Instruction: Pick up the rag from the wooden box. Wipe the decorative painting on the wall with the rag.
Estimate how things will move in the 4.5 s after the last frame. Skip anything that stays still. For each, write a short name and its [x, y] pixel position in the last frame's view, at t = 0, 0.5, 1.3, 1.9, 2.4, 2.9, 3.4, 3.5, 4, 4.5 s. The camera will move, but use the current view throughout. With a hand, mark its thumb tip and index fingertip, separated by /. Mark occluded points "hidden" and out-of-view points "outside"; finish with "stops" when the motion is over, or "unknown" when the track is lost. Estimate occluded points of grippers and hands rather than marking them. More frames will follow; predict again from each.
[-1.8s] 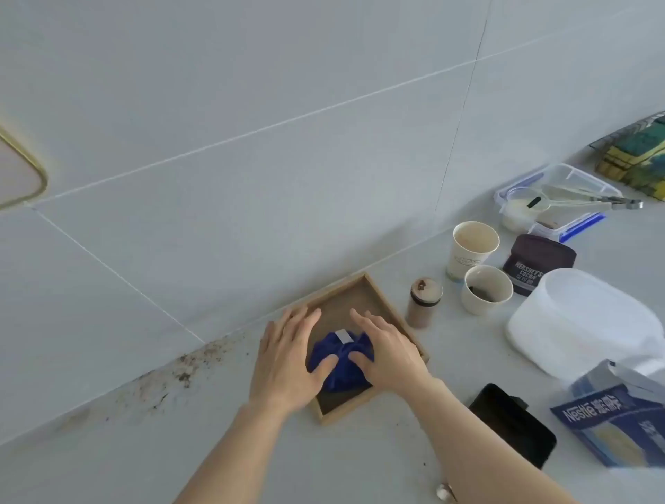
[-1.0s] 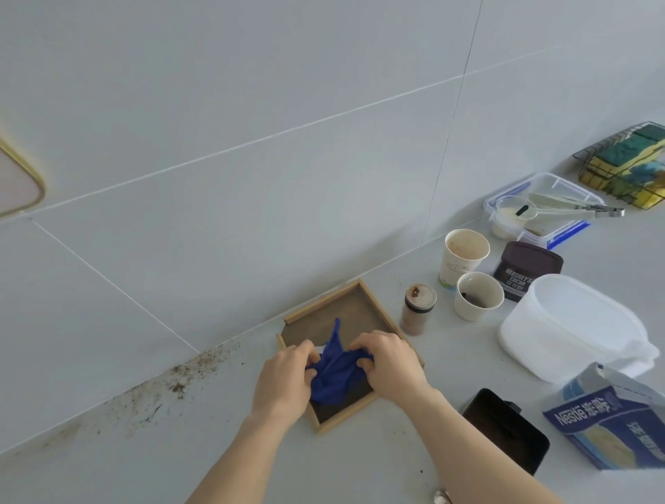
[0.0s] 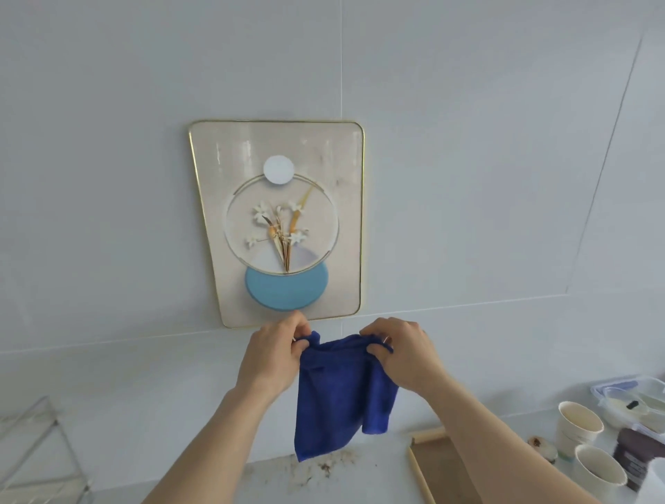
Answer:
blue cloth rag: [340, 392] [267, 364] [304, 305] [355, 194] [343, 191] [339, 230] [378, 268] [373, 252] [355, 223] [353, 198]
left hand: [301, 338]/[306, 337] [232, 312]/[233, 309] [310, 250]/[305, 241] [309, 206]/[298, 180] [312, 198]/[294, 166] stops
right hand: [376, 345]/[360, 336] [311, 312]/[296, 300] [327, 239]/[309, 236] [353, 167]/[356, 148] [342, 180]/[346, 161] [344, 233]/[333, 218] [369, 229]/[363, 219] [371, 202]/[369, 199] [365, 225]/[350, 210] [346, 144]/[340, 128]

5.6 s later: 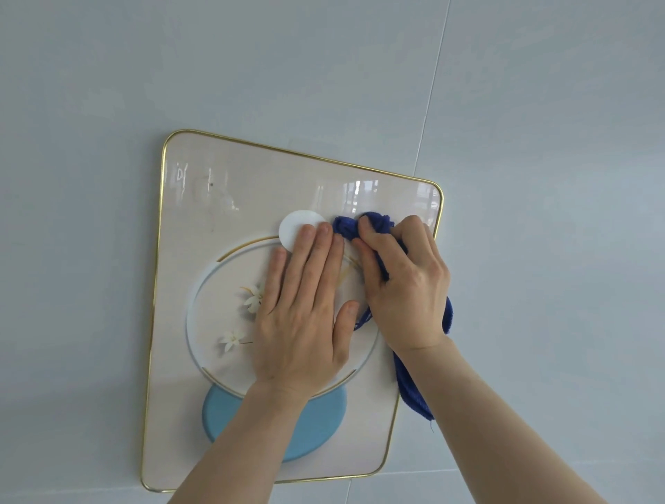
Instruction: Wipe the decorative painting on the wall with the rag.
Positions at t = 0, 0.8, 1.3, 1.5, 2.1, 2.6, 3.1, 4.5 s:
blue cloth rag: [389, 275] [432, 343] [388, 268] [387, 273] [433, 379] [330, 351] [252, 295] [303, 465]
left hand: [347, 291]/[328, 234] [347, 292]/[328, 234] [347, 291]/[327, 235] [346, 291]/[327, 235] [341, 292]/[330, 237] [204, 229]/[181, 157] [165, 227]/[156, 168] [183, 232]/[156, 171]
right hand: [373, 235]/[372, 224] [402, 255]/[414, 236] [374, 225]/[373, 219] [380, 229]/[375, 227] [400, 295]/[399, 301] [315, 213]/[315, 215] [221, 155]/[222, 165] [305, 421]/[269, 389]

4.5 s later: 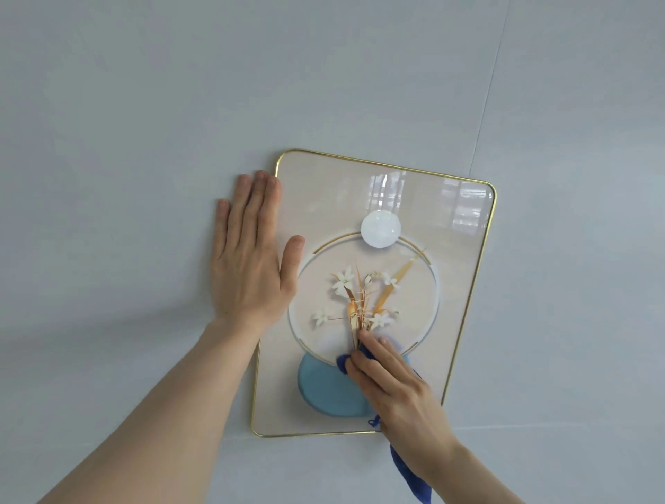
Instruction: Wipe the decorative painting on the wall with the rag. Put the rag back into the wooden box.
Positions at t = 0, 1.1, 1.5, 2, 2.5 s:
blue cloth rag: [387, 416] outside outside outside outside
left hand: [293, 231]/[265, 182] outside outside outside outside
right hand: [383, 383]/[350, 358] outside outside outside outside

